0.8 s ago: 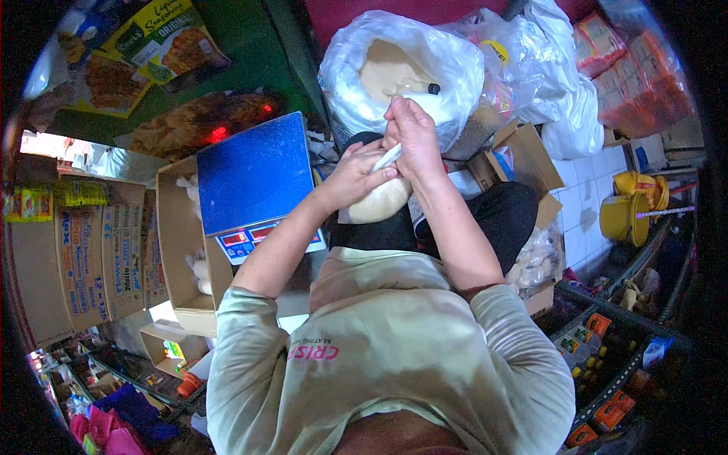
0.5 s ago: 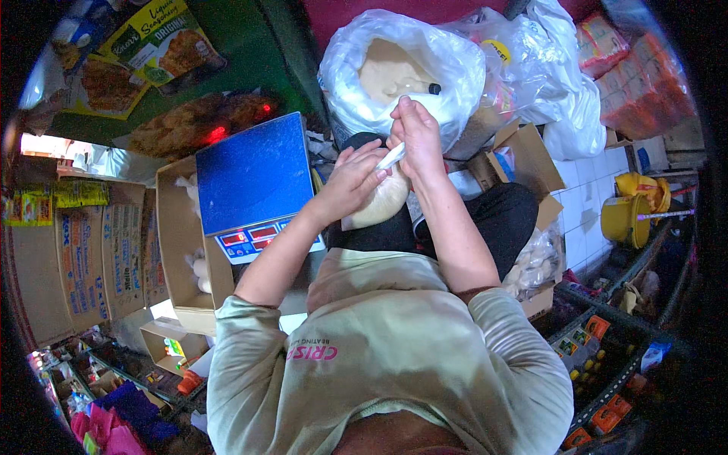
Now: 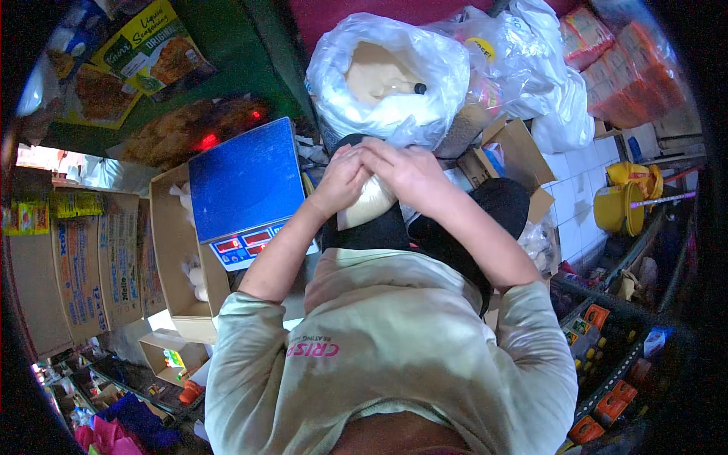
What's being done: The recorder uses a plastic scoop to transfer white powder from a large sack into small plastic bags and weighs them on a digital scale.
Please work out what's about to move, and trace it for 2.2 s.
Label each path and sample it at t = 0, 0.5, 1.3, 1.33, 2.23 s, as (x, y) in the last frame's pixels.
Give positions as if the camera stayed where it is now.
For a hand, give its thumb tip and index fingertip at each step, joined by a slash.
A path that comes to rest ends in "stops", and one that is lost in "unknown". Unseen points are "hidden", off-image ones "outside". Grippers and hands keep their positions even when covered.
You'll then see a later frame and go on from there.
small plastic bag of white powder: (367, 200) (362, 200) (383, 181) (383, 183) (354, 180)
left hand: (372, 164)/(377, 159) (368, 169)/(374, 164) (367, 176)/(364, 171) (367, 174)/(364, 170) (389, 190)/(388, 184)
right hand: (381, 173)/(371, 161) (384, 175)/(376, 186) (351, 197)/(341, 205) (345, 194)/(334, 202) (358, 160)/(368, 148)

